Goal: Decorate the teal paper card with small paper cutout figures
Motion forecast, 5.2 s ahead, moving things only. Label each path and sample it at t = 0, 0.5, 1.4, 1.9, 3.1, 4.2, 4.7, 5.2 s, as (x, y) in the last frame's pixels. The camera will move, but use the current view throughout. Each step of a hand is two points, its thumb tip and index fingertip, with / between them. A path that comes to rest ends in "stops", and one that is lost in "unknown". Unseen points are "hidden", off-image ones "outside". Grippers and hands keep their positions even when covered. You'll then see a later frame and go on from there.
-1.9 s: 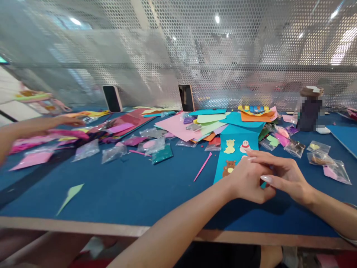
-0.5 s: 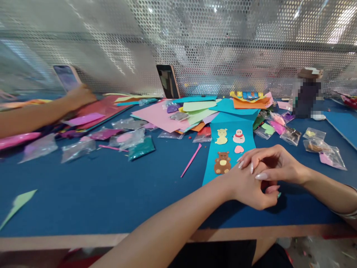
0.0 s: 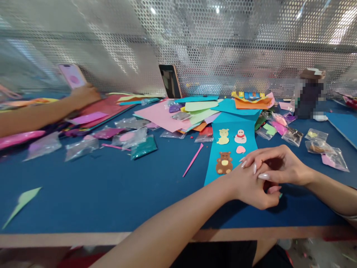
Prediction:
small pink paper cutout: (240, 150) (240, 150) (250, 146) (254, 144) (257, 147) (257, 147) (257, 147) (259, 144)
left hand: (274, 192)/(263, 191) (276, 192)/(264, 194) (258, 167)/(260, 170) (256, 147)/(249, 153) (252, 146)/(253, 147) (257, 149)/(255, 146) (253, 147)/(254, 148) (254, 146)/(253, 147)
right hand: (261, 178)/(257, 175) (261, 178)/(259, 177) (254, 167)/(245, 144) (258, 147)/(253, 147) (258, 149)/(255, 150) (261, 148)/(257, 149) (258, 152)/(253, 147) (260, 147)/(256, 148)

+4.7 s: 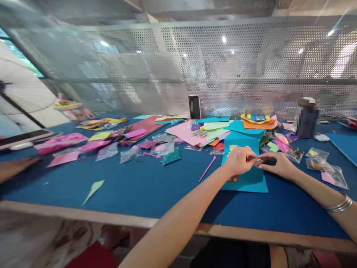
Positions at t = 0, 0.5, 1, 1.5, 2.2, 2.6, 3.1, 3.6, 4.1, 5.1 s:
left hand: (256, 160)/(257, 161) (257, 159)/(256, 161) (259, 159)/(260, 157) (256, 155)/(253, 160) (256, 161)/(256, 161) (254, 164)/(254, 165) (259, 164)/(256, 169) (257, 166)/(253, 170) (261, 165)/(255, 172) (259, 162)/(253, 169)
right hand: (260, 165)/(256, 160) (262, 160)/(259, 162) (263, 159)/(261, 162) (261, 159)/(259, 160) (262, 160)/(259, 161) (259, 165)/(256, 166) (261, 163)/(256, 163) (260, 163)/(251, 160) (263, 158)/(256, 150) (260, 161)/(256, 153)

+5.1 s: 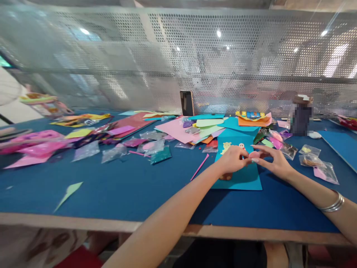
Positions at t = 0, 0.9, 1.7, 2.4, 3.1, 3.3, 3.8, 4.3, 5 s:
small pink paper cutout: (254, 155) (258, 146) (258, 151) (257, 150) (256, 153) hidden hidden hidden hidden
left hand: (253, 160)/(247, 167) (248, 162)/(251, 156) (252, 162)/(255, 159) (253, 164)/(257, 157) (253, 164)/(257, 157) (257, 166)/(259, 157) (260, 168)/(262, 160) stops
right hand: (254, 159)/(250, 151) (262, 148)/(259, 148) (263, 151)/(256, 148) (259, 151)/(257, 146) (256, 155)/(254, 153) (256, 153)/(252, 149) (260, 154)/(257, 142) (259, 155)/(249, 159) (258, 156)/(251, 160)

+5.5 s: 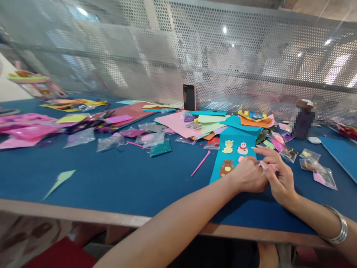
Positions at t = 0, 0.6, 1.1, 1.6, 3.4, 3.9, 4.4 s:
left hand: (268, 174)/(269, 170) (265, 172)/(265, 168) (264, 171)/(262, 168) (263, 161)/(257, 153) (255, 170)/(250, 173) stops
right hand: (265, 164)/(259, 166) (267, 162)/(256, 165) (265, 160)/(257, 163) (266, 146)/(259, 153) unknown

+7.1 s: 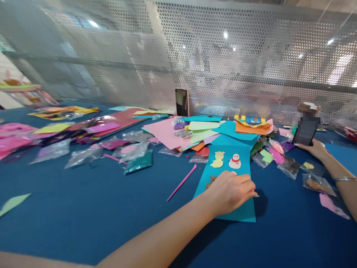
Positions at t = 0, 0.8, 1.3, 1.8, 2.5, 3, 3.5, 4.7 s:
left hand: (257, 194)/(250, 192) (256, 193)/(252, 191) (255, 193)/(254, 189) (250, 184)/(257, 179) (249, 168)/(242, 165) (251, 174)/(239, 174) (252, 180)/(237, 178) (247, 173)/(249, 165)

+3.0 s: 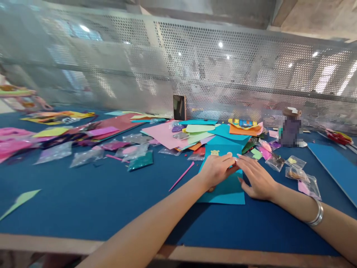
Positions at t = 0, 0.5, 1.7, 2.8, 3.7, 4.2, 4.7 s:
left hand: (240, 165)/(231, 167) (241, 171)/(229, 171) (237, 167)/(240, 160) (238, 165)/(232, 160) (240, 165)/(238, 164) (241, 169)/(238, 170) (245, 176)/(235, 178)
right hand: (242, 178)/(234, 163) (242, 181)/(233, 174) (242, 179)/(233, 170) (240, 180)/(234, 158) (243, 177)/(235, 157) (243, 179)/(242, 181) (245, 181)/(243, 182)

